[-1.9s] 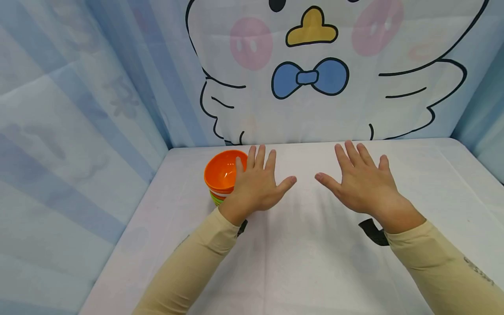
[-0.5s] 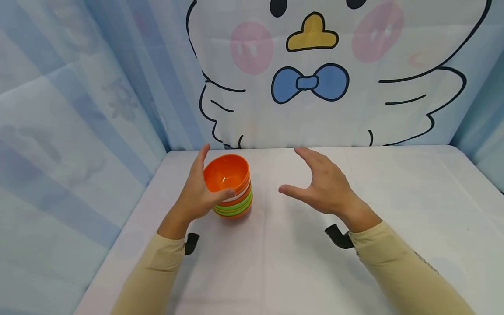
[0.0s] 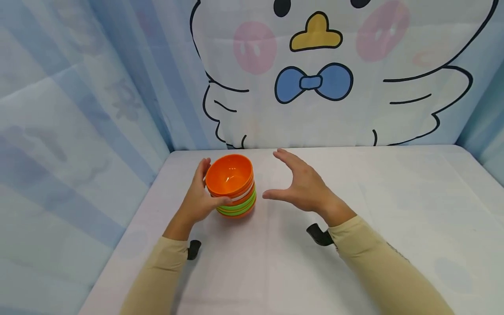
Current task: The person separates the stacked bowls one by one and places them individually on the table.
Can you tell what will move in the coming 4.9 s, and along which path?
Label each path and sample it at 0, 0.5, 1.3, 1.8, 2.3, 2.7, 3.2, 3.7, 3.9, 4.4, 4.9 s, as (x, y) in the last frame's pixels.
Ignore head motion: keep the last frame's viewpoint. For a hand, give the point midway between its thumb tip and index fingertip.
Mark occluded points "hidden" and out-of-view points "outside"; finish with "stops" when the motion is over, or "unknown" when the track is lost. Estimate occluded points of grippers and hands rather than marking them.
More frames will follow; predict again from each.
orange plastic bowl: (229, 175) (229, 175) (223, 176) (220, 177) (235, 158) (259, 152) (275, 154) stops
right hand: (270, 173) (248, 173) (231, 175) (232, 173) (251, 156) (274, 152) (289, 154) (288, 158) (287, 159) (290, 155) (291, 150)

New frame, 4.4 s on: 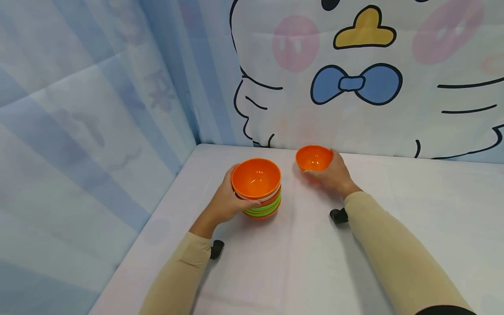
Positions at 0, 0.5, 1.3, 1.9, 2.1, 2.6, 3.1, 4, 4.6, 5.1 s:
orange plastic bowl: (256, 179) (256, 179) (256, 179) (256, 179) (256, 178) (258, 175) (274, 162) (337, 148) (366, 156) (364, 163)
right hand: (320, 159) (322, 154) (280, 164) (262, 174) (262, 174) (263, 173) (279, 160) (340, 148) (370, 154) (369, 161)

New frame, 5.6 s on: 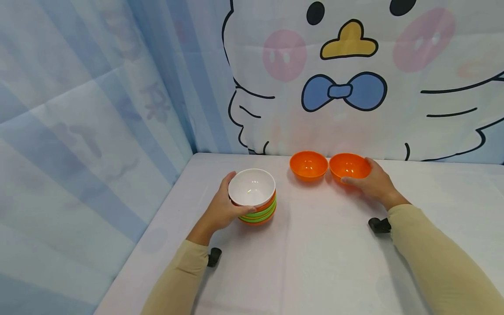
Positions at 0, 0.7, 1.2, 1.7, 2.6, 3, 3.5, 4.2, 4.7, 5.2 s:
white bowl with handle: (252, 187) (252, 187) (252, 187) (252, 187) (252, 187) (252, 187) (258, 182) (278, 177) (309, 185) (313, 196)
right hand: (356, 167) (355, 167) (364, 161) (333, 158) (261, 186) (261, 185) (269, 181) (290, 178) (319, 186) (322, 195)

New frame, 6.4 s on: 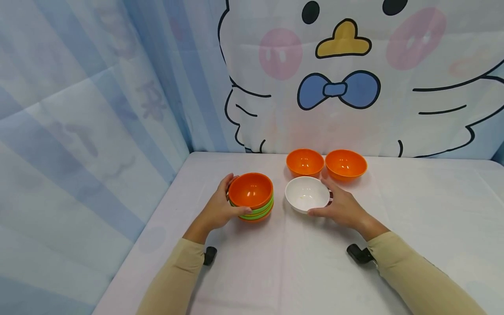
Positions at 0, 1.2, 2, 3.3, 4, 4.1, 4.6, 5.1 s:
dark orange bowl with handle: (251, 191) (251, 191) (251, 191) (251, 190) (251, 189) (252, 188) (252, 186) (262, 174)
right hand: (314, 193) (295, 183) (262, 185) (258, 187) (258, 184) (257, 184) (259, 184) (269, 173)

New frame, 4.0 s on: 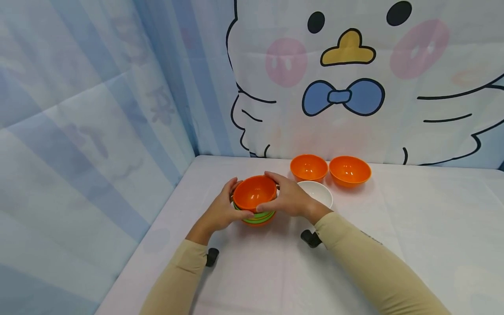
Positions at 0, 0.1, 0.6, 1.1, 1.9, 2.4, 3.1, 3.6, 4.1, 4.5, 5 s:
dark orange bowl with handle: (255, 192) (256, 192) (256, 190) (266, 178) (318, 173) (345, 182) (359, 192) (360, 196) (359, 197) stops
right hand: (262, 188) (261, 188) (262, 188) (273, 178) (324, 172) (350, 181) (366, 189) (368, 193) (367, 194) stops

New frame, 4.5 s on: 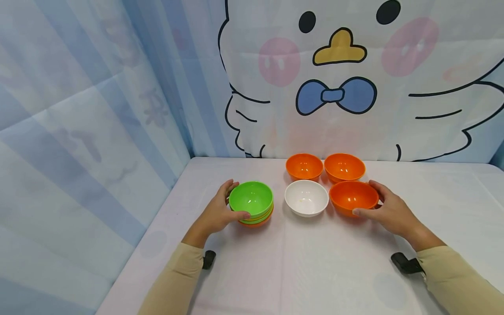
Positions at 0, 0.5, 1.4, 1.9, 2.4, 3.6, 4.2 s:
green plastic bowl: (251, 199) (251, 199) (251, 199) (251, 199) (251, 199) (246, 197) (274, 196)
right hand: (362, 193) (361, 195) (357, 189) (295, 188) (260, 195) (261, 191) (287, 193)

